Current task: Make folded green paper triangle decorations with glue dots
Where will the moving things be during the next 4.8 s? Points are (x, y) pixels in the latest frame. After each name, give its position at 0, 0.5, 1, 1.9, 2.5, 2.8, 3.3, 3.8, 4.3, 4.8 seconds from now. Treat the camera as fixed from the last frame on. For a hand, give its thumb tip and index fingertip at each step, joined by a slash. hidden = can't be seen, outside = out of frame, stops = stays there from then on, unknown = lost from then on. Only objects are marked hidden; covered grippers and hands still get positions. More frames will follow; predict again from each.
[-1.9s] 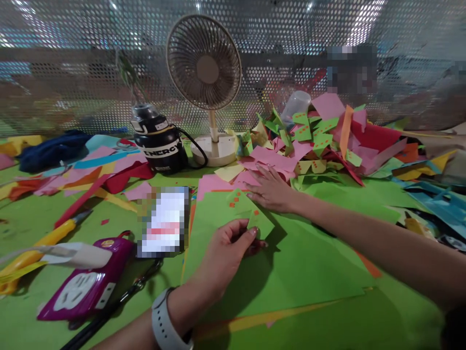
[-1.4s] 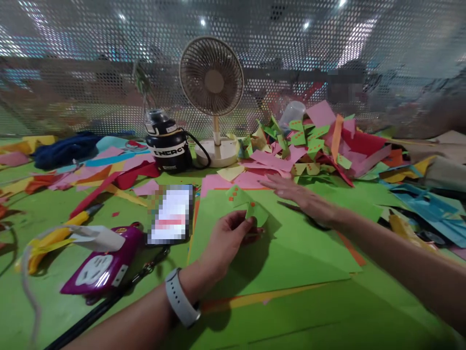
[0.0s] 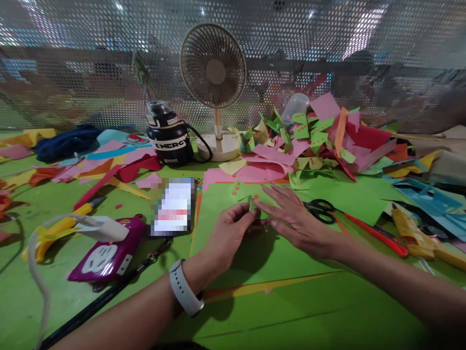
folded green paper decoration with orange dots: (248, 199) (254, 197) (258, 199) (261, 199) (269, 208) (284, 219) (282, 222) (279, 217) (276, 214) (281, 215)
left hand: (264, 211)/(264, 208) (269, 212)/(266, 213) (271, 216)/(269, 220) (273, 218)/(270, 216) (285, 236)/(273, 238) (296, 249)/(282, 257) (296, 249)/(283, 257) (292, 244)/(280, 252) (292, 241)/(277, 246) (289, 245)/(283, 252)
right hand: (269, 223)/(251, 204) (273, 203)/(263, 195) (269, 206)/(269, 211) (273, 204)/(274, 208) (269, 198)/(263, 187) (267, 226)/(259, 198) (260, 200)/(257, 183) (242, 194)/(237, 179) (258, 176)/(251, 169) (272, 206)/(266, 209)

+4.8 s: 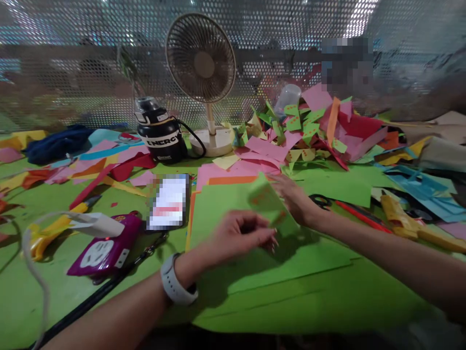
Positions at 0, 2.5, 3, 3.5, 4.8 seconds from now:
folded green paper decoration with orange dots: (271, 204) (233, 178) stops
yellow hot glue gun: (408, 222) (292, 205) stops
left hand: (279, 231)/(273, 238) (248, 192)/(248, 194) stops
right hand: (266, 198)/(260, 201) (277, 220)/(270, 212) (277, 215)/(271, 209) (274, 215)/(268, 208) (273, 215)/(267, 208)

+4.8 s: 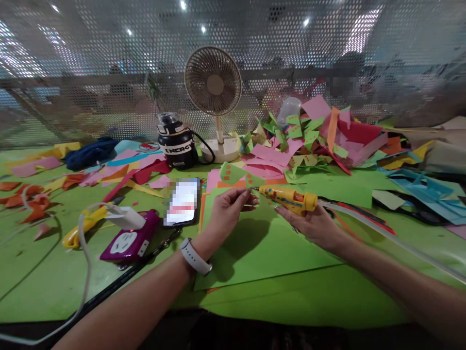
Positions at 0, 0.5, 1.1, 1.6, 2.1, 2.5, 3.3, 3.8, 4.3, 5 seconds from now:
folded green paper decoration with orange dots: (240, 177) (238, 174) (233, 177) (235, 178) (235, 179) (236, 179) (241, 184) (242, 185) (242, 185) (252, 187)
yellow hot glue gun: (291, 198) (290, 207) (417, 222) (413, 225) stops
left hand: (252, 192)/(254, 193) (251, 190)/(251, 191) (247, 187)/(245, 189) (248, 188)/(246, 190) (246, 190)/(247, 190) (248, 189)/(249, 191) (257, 196)/(261, 197) (259, 197)/(261, 199) (260, 197)/(265, 195) (265, 200)/(266, 202)
right hand: (275, 211)/(270, 206) (280, 214)/(284, 216) (400, 235)/(405, 219) (412, 220)/(400, 207) (272, 230)/(268, 199) (272, 216)/(267, 196) (263, 208)/(254, 186) unknown

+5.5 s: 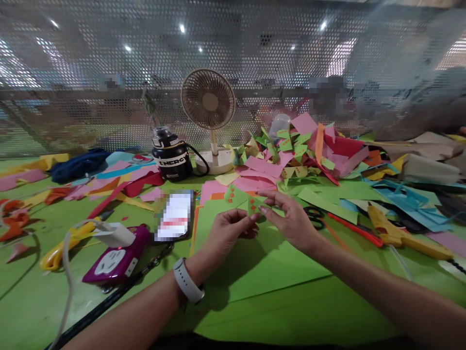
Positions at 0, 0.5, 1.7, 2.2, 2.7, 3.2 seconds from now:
folded green paper decoration with orange dots: (245, 201) (247, 203) (263, 211) (271, 207) (282, 103) hidden
left hand: (261, 216)/(255, 223) (269, 225)/(259, 232) (252, 208)/(247, 211) (246, 204)/(241, 206) (247, 201)/(243, 216) (261, 212)/(256, 217)
right hand: (261, 208)/(255, 194) (255, 207)/(253, 193) (286, 190)/(285, 195) (285, 206)/(295, 213) (290, 144)/(285, 155) (301, 194)/(301, 193)

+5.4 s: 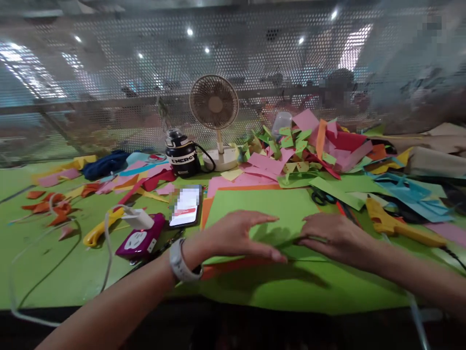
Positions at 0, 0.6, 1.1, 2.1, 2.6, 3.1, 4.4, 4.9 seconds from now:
large green paper sheet: (266, 222) (263, 219) (254, 216) (255, 220) (254, 219) (255, 222) (256, 218) (256, 216)
left hand: (279, 250)/(280, 225) (241, 239)/(259, 239) (246, 223)/(230, 236) (246, 267)/(256, 229) unknown

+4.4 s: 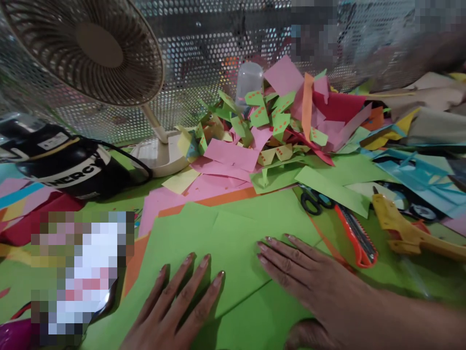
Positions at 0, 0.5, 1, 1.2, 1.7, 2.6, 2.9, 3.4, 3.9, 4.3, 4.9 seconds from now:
large green paper sheet: (226, 253) (226, 254) (225, 258) (227, 257) (226, 255) (215, 264) (221, 262) (264, 307) (250, 316) (221, 261) (219, 252)
right hand: outside/(258, 260) (294, 349)/(258, 264) outside/(260, 256) (291, 337)/(262, 256) (313, 319)/(269, 233) (219, 266)/(214, 207) (228, 236)/(232, 182) (305, 238)/(275, 214) (307, 282)/(284, 290) (280, 258)/(307, 273) (277, 246)/(298, 255)

